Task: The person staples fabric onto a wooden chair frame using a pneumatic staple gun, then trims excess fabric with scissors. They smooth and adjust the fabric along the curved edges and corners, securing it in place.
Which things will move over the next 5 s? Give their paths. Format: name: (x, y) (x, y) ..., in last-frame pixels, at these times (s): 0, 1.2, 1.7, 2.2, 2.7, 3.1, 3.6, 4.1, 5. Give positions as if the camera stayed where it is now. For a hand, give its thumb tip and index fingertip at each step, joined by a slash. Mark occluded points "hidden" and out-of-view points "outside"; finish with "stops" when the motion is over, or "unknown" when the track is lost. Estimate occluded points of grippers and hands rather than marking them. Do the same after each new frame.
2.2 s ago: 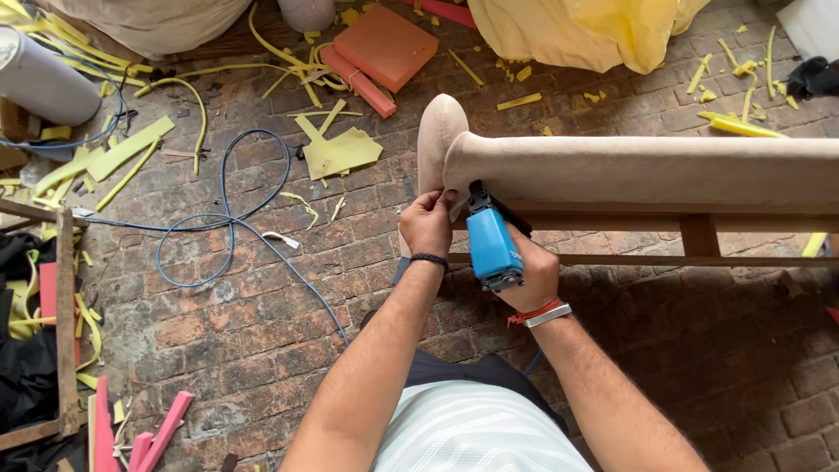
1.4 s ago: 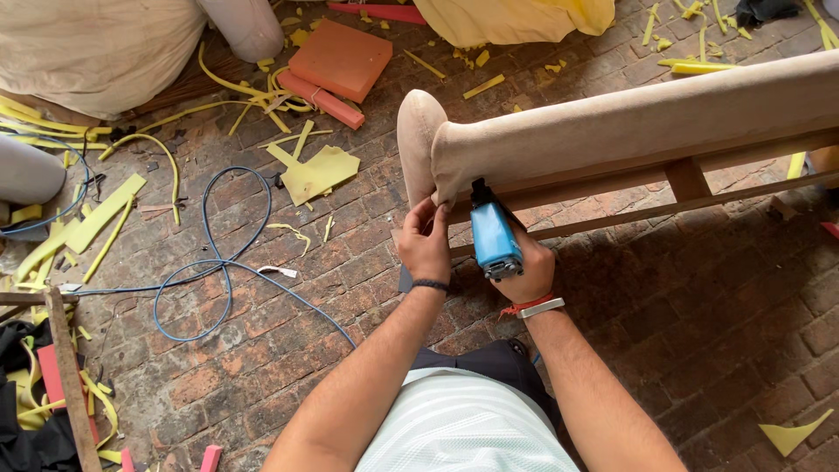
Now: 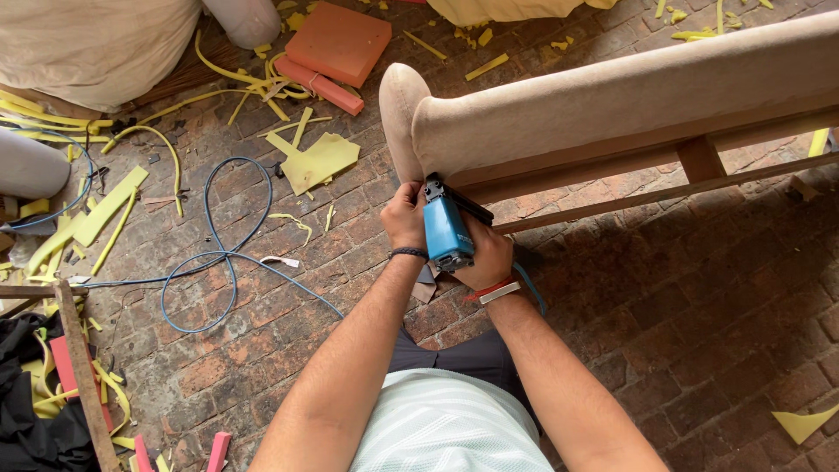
blue pneumatic staple gun: (446, 228) (467, 235) (484, 239) (523, 259) (605, 205) (580, 187) (432, 217) (419, 217) (260, 239)
left hand: (425, 184)/(420, 186) (442, 191)/(439, 193) (435, 197)/(433, 201) (464, 177)/(478, 112) (453, 165)/(500, 88) (423, 126)/(439, 135) (397, 138)/(405, 169) (377, 143)/(401, 164) (378, 158)/(382, 175)
right hand: (436, 246)/(457, 211) (455, 246)/(464, 231) (467, 252)/(477, 246) (486, 274)/(498, 276) (559, 214)/(573, 187) (537, 187)/(562, 161) (406, 188)/(430, 207) (394, 176)/(412, 200) (288, 205)/(280, 226)

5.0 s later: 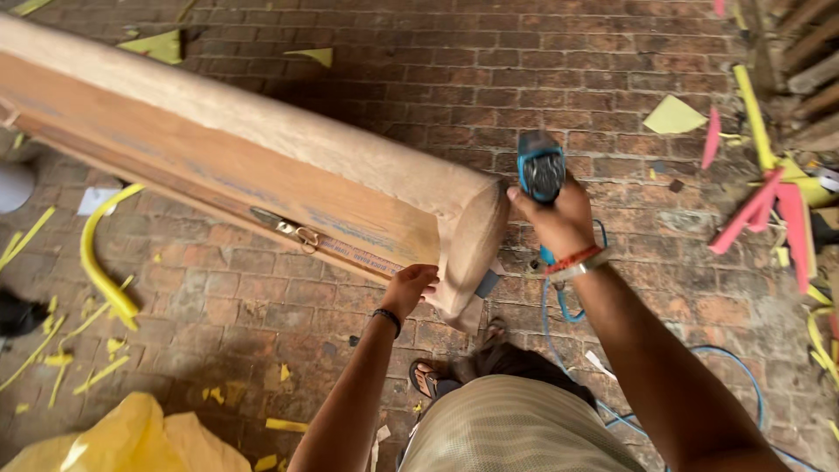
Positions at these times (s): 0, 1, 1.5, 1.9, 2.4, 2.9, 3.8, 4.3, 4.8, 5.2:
blue pneumatic staple gun: (540, 174) (362, 272) (272, 197) (263, 191) (279, 181) (269, 184) (44, 115) outside outside outside
large metal scissors: (287, 228) (287, 228) (287, 228) (276, 217) (281, 220) (249, 228) (15, 176) outside outside outside
left hand: (434, 271)/(439, 267) (342, 285)/(347, 288) (291, 237)/(292, 238) (295, 211)/(291, 232) (306, 213)/(288, 234) (256, 221)/(261, 228) (23, 176)/(28, 190) outside outside outside
right hand: (512, 192)/(525, 185) (359, 302)/(364, 293) (274, 220)/(279, 222) (268, 216)/(279, 215) (282, 210)/(288, 208) (270, 215)/(282, 207) (57, 130)/(69, 123) outside/(1, 97) outside/(2, 101) outside/(1, 85)

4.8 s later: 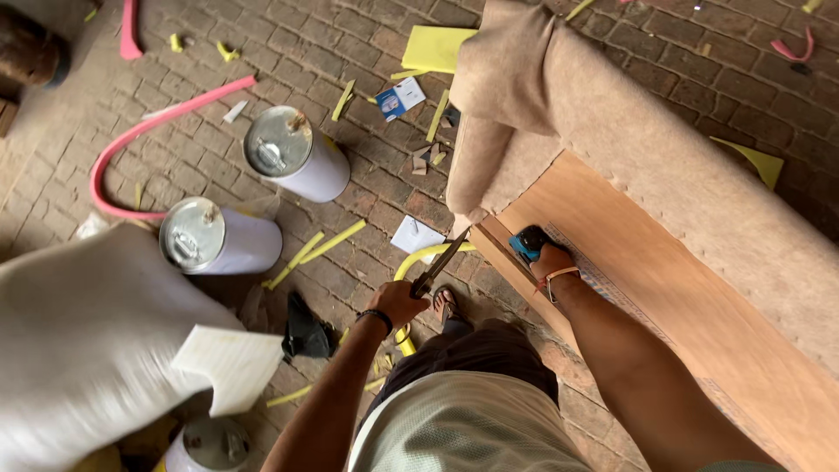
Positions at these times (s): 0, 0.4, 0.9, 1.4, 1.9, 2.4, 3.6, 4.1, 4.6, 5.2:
blue pneumatic staple gun: (530, 245) (540, 249) (544, 256) (559, 270) stops
large metal scissors: (425, 281) (442, 270) (498, 261) (528, 243) (563, 199) (591, 261) (520, 239) (518, 219) (512, 199) (539, 196)
beige upholstery fabric flap: (501, 76) (501, 76) (501, 76) (501, 76) (501, 76) (533, 115) (541, 86) (538, 80) stops
left hand: (427, 303)/(413, 304) (440, 293)/(426, 294) (507, 287)/(491, 292) (545, 277)/(555, 268) (572, 238)/(569, 241) (529, 55)/(513, 72) (526, 113)/(514, 104) (515, 113)/(508, 107) (519, 105)/(512, 97) (512, 134)/(507, 105)
right hand: (525, 263)/(536, 262) (551, 266)/(561, 256) (548, 293)/(556, 257) (551, 302)/(546, 282) (520, 262)/(521, 256) (553, 302)/(554, 312) (516, 294)/(517, 293) (515, 270)/(512, 272) (498, 242)/(498, 267) (515, 242)/(494, 270)

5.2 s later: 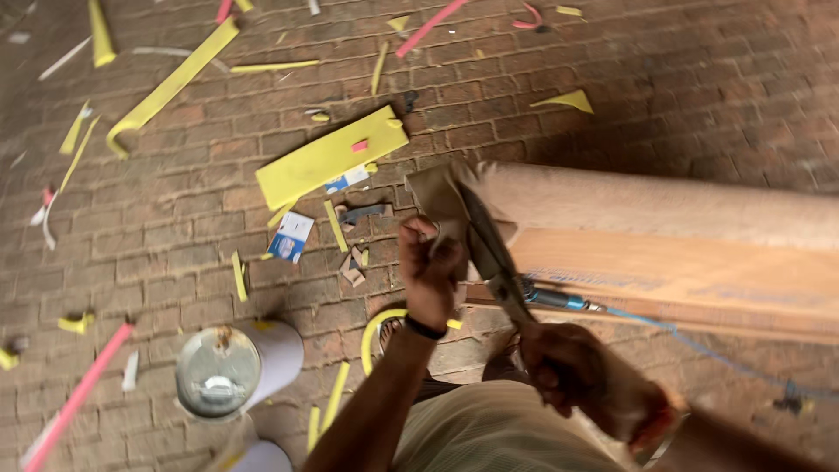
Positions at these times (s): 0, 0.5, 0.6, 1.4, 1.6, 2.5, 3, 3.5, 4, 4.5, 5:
large metal scissors: (502, 271) (475, 268) (471, 261) (501, 275) (501, 279) (430, 289) (552, 292) (557, 183) (638, 198) (645, 142) (616, 113)
beige upholstery fabric flap: (442, 203) (437, 218) (436, 212) (461, 249) (455, 263) (487, 263) (488, 247) (508, 198) (534, 182) (503, 146) (490, 139)
left hand: (451, 248)/(434, 233) (443, 275)/(431, 267) (447, 277)/(436, 273) (436, 242)/(430, 241) (429, 249)/(422, 248) (390, 212)/(415, 189) (472, 204)/(486, 210) (520, 172)/(519, 169) (536, 183)/(523, 175) (532, 171)/(531, 162) (527, 163)/(518, 155)
right hand: (533, 330)/(536, 362) (482, 298)/(494, 346) (476, 294)/(497, 340) (466, 317)/(489, 355) (473, 295)/(499, 329) (396, 327)/(402, 346) (475, 322)/(522, 329) (524, 231)/(538, 225) (656, 260)/(667, 262) (705, 147)/(721, 147) (671, 125)/(695, 111)

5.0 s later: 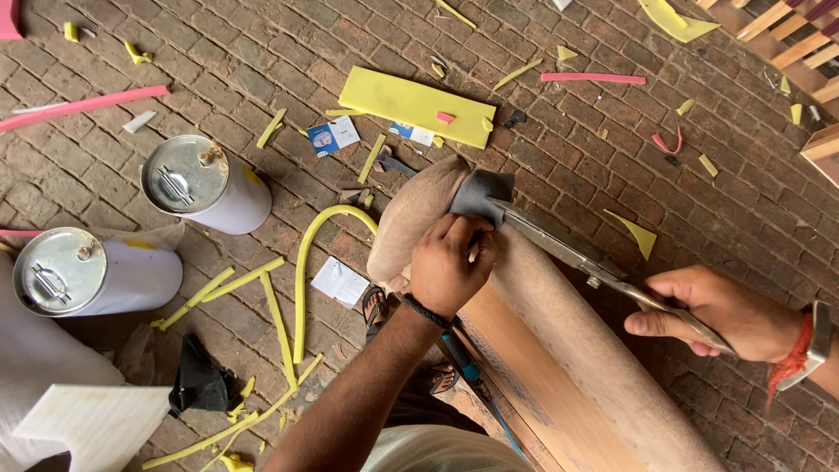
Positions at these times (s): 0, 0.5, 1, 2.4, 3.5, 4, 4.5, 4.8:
large metal scissors: (600, 273) (604, 271) (588, 261) (583, 259) (420, 327) (456, 368) (473, 342) (478, 322)
beige upholstery fabric flap: (481, 197) (482, 192) (482, 191) (487, 193) (431, 214) (484, 218) (479, 264) (489, 261)
left hand: (486, 242)/(485, 229) (488, 239)/(483, 225) (487, 231)/(486, 222) (491, 235)/(490, 224) (420, 237)/(401, 222) (484, 252)/(494, 233) (504, 248)/(515, 242) (514, 258)/(525, 252)
right hand: (629, 323)/(663, 331) (634, 323)/(664, 319) (618, 309)/(652, 321) (607, 311)/(636, 319) (415, 384)/(409, 371) (430, 421)/(444, 409) (443, 376)/(476, 380) (441, 352)/(472, 364)

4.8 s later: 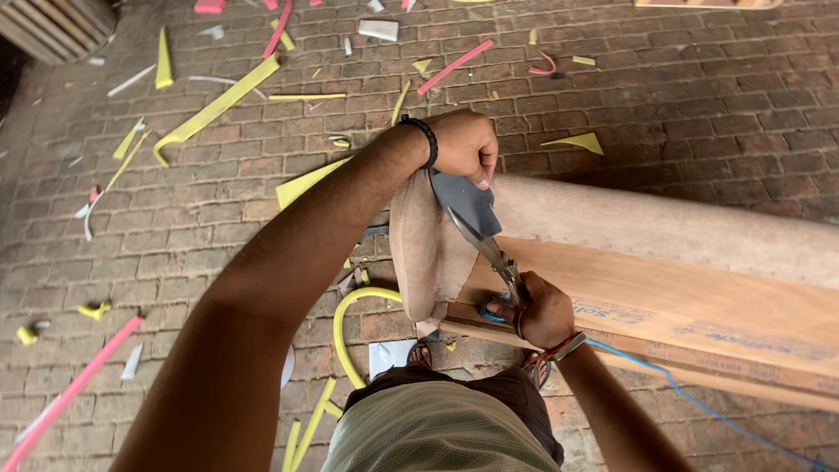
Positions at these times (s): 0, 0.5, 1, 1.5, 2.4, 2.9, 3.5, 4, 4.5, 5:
large metal scissors: (499, 262) (512, 259) (512, 253) (498, 247) (598, 395) (666, 359) (666, 355) (679, 360) stops
beige upholstery fabric flap: (465, 203) (466, 202) (470, 203) (469, 204) (446, 220) (446, 220) (446, 220) (446, 220) (449, 203) (435, 223)
left hand: (481, 188)/(485, 178) (487, 194)/(490, 185) (487, 195)/(489, 188) (485, 197)/(492, 192) (505, 247)/(513, 244) (560, 348)/(555, 342) (585, 373)/(574, 366) (571, 303)/(575, 284) (427, 177)/(479, 188) (411, 199)/(421, 195)
right hand: (491, 306)/(522, 297) (506, 310)/(533, 298) (508, 297)/(532, 285) (490, 297)/(520, 288) (601, 439)/(621, 426) (699, 393)/(691, 369) (700, 364)/(685, 351) (634, 330)/(633, 323) (459, 235)/(466, 211) (448, 239)/(458, 229)

